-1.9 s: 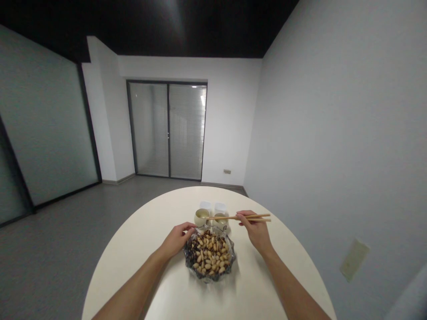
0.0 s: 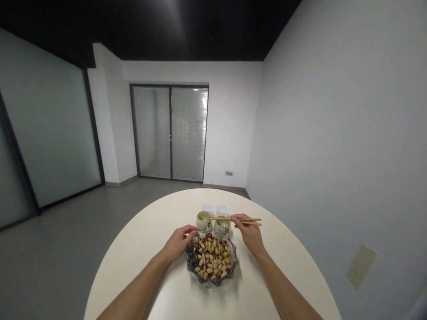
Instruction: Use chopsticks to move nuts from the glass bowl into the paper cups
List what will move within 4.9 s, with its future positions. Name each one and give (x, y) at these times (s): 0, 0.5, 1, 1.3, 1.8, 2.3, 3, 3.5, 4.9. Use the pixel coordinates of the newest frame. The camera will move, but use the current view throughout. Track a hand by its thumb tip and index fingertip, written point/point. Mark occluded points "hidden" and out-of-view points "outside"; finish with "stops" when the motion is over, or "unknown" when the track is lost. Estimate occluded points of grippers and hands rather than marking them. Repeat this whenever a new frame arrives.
pair of wooden chopsticks: (235, 220) (241, 230) (245, 232) (242, 235) (242, 232) (242, 231) (243, 232) (244, 231) (242, 235)
right hand: (233, 217)/(232, 218) (240, 224)/(240, 227) (244, 225)/(244, 228) (238, 230)/(237, 233) (240, 227)/(238, 225) (239, 228)/(237, 228) (239, 228)/(238, 229) stops

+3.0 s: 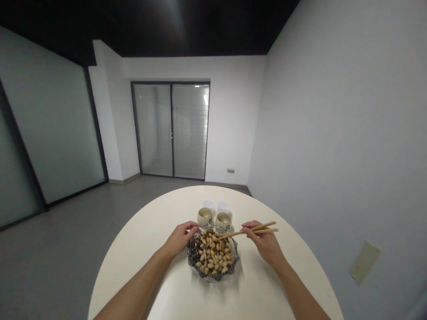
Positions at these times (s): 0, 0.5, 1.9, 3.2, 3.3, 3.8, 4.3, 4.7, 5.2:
small tan nut: hidden hidden hidden (215, 233) (218, 228) (221, 224) (221, 223) hidden hidden
right hand: (243, 227)/(242, 228) (246, 226)/(244, 227) (244, 229)/(243, 229) (247, 226)/(247, 226) (249, 224)/(249, 224) stops

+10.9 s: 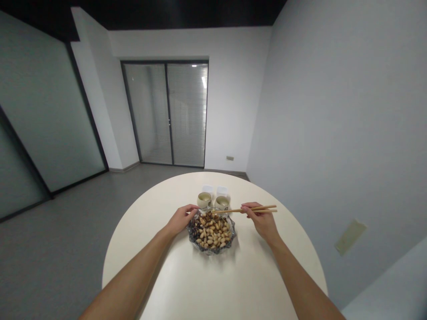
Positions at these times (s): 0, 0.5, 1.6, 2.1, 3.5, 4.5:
pair of wooden chopsticks: (244, 211) (244, 210) (250, 207) (255, 204) stops
small tan nut: hidden (213, 212) (218, 207) (222, 200) (223, 200) hidden
right hand: (243, 206)/(241, 206) (243, 206)/(242, 206) (248, 203)/(247, 203) (254, 199)/(253, 199) stops

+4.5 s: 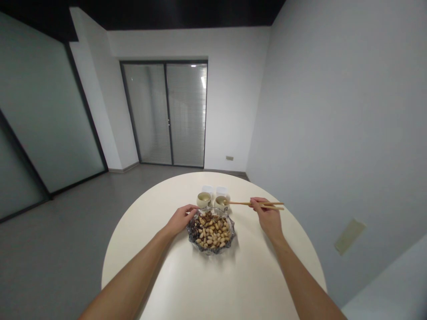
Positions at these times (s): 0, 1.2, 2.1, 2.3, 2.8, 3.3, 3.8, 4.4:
pair of wooden chopsticks: (253, 204) (245, 210) (231, 219) (231, 218) (238, 214) (237, 215) (233, 218) (238, 214)
right hand: (252, 199)/(251, 200) (243, 206)/(243, 207) (229, 216)/(229, 217) (228, 217)/(228, 218) (236, 210)/(236, 212) (234, 212)/(234, 213) (230, 216)/(229, 218) (237, 210)/(236, 211)

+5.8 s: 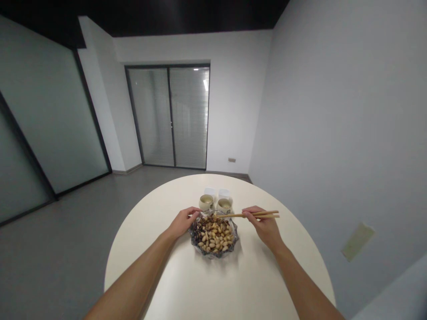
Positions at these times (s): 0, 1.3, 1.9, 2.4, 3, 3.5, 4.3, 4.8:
pair of wooden chopsticks: (247, 215) (250, 213) (256, 209) stops
small tan nut: (216, 217) (217, 213) (224, 204) (225, 204) hidden hidden hidden hidden
right hand: (244, 211)/(243, 213) (247, 209)/(245, 207) (253, 204)/(252, 203) stops

